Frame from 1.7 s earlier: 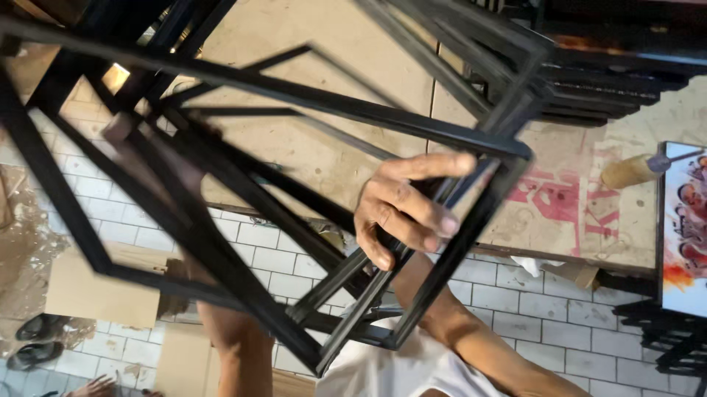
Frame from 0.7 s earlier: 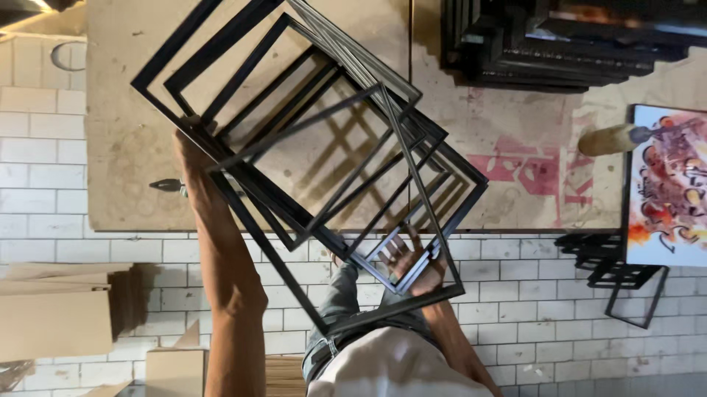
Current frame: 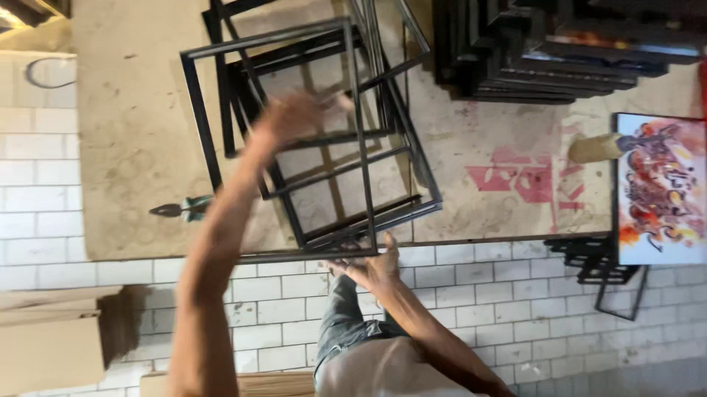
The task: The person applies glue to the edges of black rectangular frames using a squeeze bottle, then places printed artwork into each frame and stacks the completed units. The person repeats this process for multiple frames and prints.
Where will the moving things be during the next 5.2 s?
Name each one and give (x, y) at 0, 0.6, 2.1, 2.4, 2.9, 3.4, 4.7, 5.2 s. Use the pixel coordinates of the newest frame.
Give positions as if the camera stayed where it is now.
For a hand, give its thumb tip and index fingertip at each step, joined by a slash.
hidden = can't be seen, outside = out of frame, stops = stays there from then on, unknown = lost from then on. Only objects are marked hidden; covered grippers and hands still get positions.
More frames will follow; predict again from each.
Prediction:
bunch of black frames: (320, 121) (319, 116) (330, 123) (330, 123) (327, 131) (301, 131) (361, 197) (361, 197)
black rectangular frame: (282, 140) (294, 139) (379, 166) (457, 225) (481, 216) (483, 198) (455, 203) (487, 187)
glue squeeze bottle with blue nozzle: (599, 148) (599, 148) (599, 148) (599, 148) (599, 148) (599, 148) (609, 131) (551, 175)
left hand: (323, 88)/(350, 83) (372, 142)/(377, 132) (367, 238)/(362, 212) (431, 264)/(426, 253) (316, 208)/(315, 191) (289, 187)/(295, 181) (398, 262)/(388, 257) (427, 260)/(405, 244)
right hand: (381, 222)/(356, 233) (377, 214)/(332, 218) (476, 279)/(461, 282) (547, 253)/(540, 256) (566, 207)/(557, 210) (567, 171)/(554, 182) (605, 134)/(586, 123) (544, 188)/(547, 184)

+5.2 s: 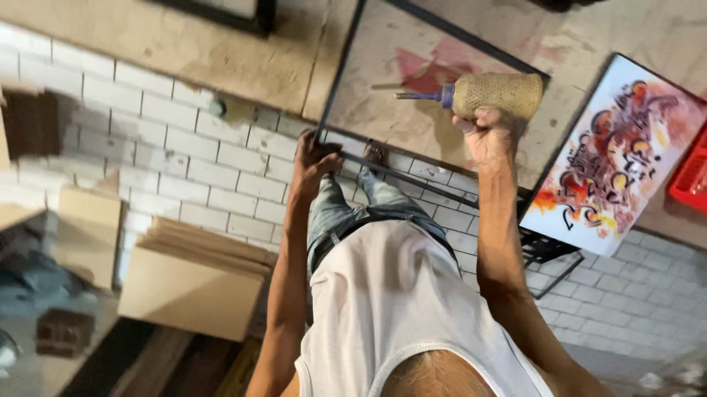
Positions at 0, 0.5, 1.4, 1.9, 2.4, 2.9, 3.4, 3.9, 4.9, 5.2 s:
black rectangular frame: (431, 97) (437, 106) (436, 103) (432, 91) (429, 98) (419, 106) (417, 106) (422, 98) (425, 116) (427, 100)
glue squeeze bottle with blue nozzle: (492, 96) (416, 113) (393, 122) (428, 32) (426, 26) (545, 96) (525, 111) (470, 228) (369, 123) (472, 169)
left hand: (335, 155)/(321, 131) (349, 157)/(329, 119) (349, 160)/(329, 123) (344, 164)/(329, 128) (342, 163)/(335, 147) (326, 160)/(320, 150) (323, 161)/(314, 149) (324, 161)/(316, 148) (285, 148)/(325, 140) (274, 151)/(317, 141)
right hand: (484, 115)/(490, 112) (415, 128)/(417, 105) (385, 140)/(400, 104) (419, 47)/(424, 37) (405, 36)/outside (517, 99)/(556, 88) (499, 119)/(530, 90) (456, 233)/(471, 206) (352, 146)/(361, 123) (451, 183)/(462, 161)

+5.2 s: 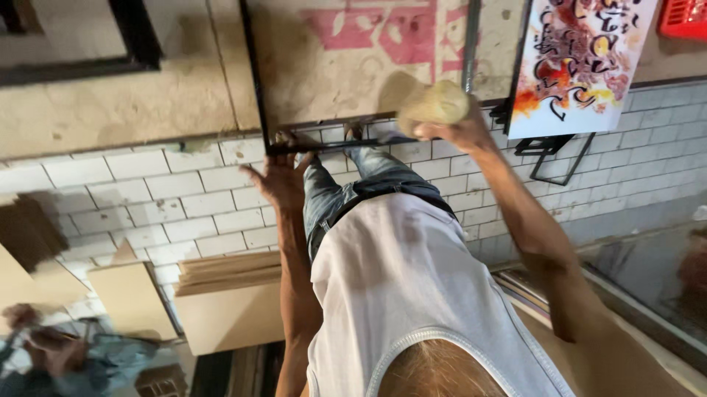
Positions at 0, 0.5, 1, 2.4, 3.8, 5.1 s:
glue squeeze bottle with blue nozzle: (433, 108) (538, 18) outside outside stops
colorful calligraphy print: (577, 53) (577, 53) (577, 53) (560, 37) (424, 82) (353, 59)
left hand: (238, 170)/(275, 140) (227, 167)/(251, 151) (199, 149)/(207, 150) (477, 131)/(496, 121) (328, 124)/(301, 89) (250, 119)/(221, 104)
right hand: (420, 129)/(423, 100) (518, 27)/(513, 21) outside (598, 125)/(607, 120) (506, 109)/(521, 81) (472, 87)/(478, 74)

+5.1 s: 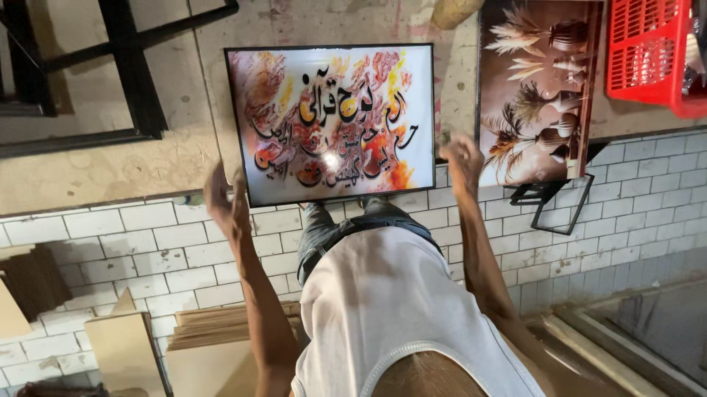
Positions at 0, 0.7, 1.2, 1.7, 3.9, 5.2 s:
black rectangular frame: hidden hidden hidden outside outside (302, 139)
left hand: (240, 177)/(217, 164) (258, 194)/(258, 188) (348, 198)/(351, 153) (277, 161)/(241, 151) (5, 110)/outside (118, 216)/(150, 171)
right hand: (445, 147)/(450, 135) (429, 183)/(425, 181) (352, 88)/(350, 17) (404, 130)/(428, 95) (416, 95)/(414, 97) (414, 137)/(401, 137)

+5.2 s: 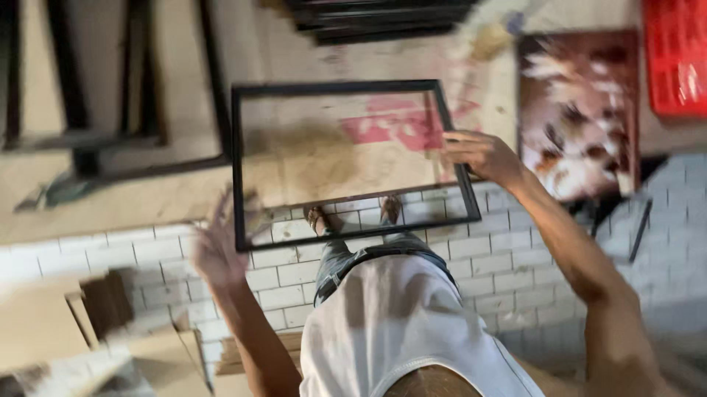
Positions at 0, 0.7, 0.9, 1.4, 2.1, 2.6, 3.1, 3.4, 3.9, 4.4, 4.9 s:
black rectangular frame: (351, 163) (366, 144) (376, 138) (383, 139) (379, 142) (372, 133) (370, 134) (377, 138) (370, 144) (368, 141) (371, 148)
glue squeeze bottle with blue nozzle: (495, 36) (493, 32) (507, 36) (368, 165) (347, 178) (349, 109) (330, 79) (383, 93) (491, 89) (458, 198) (470, 233)
left hand: (206, 227)/(230, 191) (304, 214)/(292, 208) (311, 214)/(291, 206) (334, 214)/(303, 194) (341, 216)/(311, 192) (340, 218)/(313, 194) (339, 219)/(312, 197) (332, 221)/(308, 211) (317, 222)/(304, 211) stops
right hand: (457, 157)/(445, 157) (520, 12)/outside (519, 37)/(501, 24) (377, 181)/(371, 146) (354, 192)/(353, 160) (354, 121)/(354, 111) (328, 93)/(336, 57) (375, 106)/(389, 74) (471, 101)/(492, 74) (450, 203)/(454, 176) (465, 241)/(468, 211)

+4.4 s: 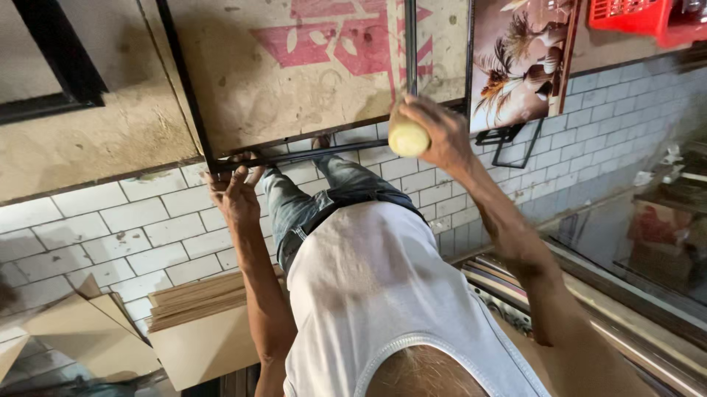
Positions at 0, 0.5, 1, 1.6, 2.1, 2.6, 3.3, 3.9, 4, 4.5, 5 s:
black rectangular frame: (296, 61) (300, 70) (302, 83) (302, 63) (289, 54) (325, 51) stops
glue squeeze bottle with blue nozzle: (409, 132) (421, 172) (319, 112) (310, 115) (444, 44) outside outside stops
brown print of vases with pampas grass: (521, 50) (521, 50) (521, 50) (521, 50) (521, 50) (521, 50) (511, 30) (504, 32) (511, 24) (512, 30) (506, 26)
left hand: (242, 170)/(224, 158) (245, 171)/(225, 159) (215, 174)/(227, 157) (190, 192)/(217, 160) (172, 191)/(194, 170) (297, 148)/(296, 140) (442, 118)/(451, 115) (481, 127)/(505, 120) (472, 135)/(493, 124) (445, 138)/(457, 133) (451, 140)/(462, 135)
right hand: (397, 137)/(403, 106) (414, 179)/(417, 146) (321, 137)/(313, 101) (309, 138)/(308, 113) (441, 41)/(429, 32) outside (550, 95)/(561, 93) (539, 96)/(546, 103) (543, 100)/(547, 108) (545, 104)/(549, 103) (543, 108)/(549, 117)

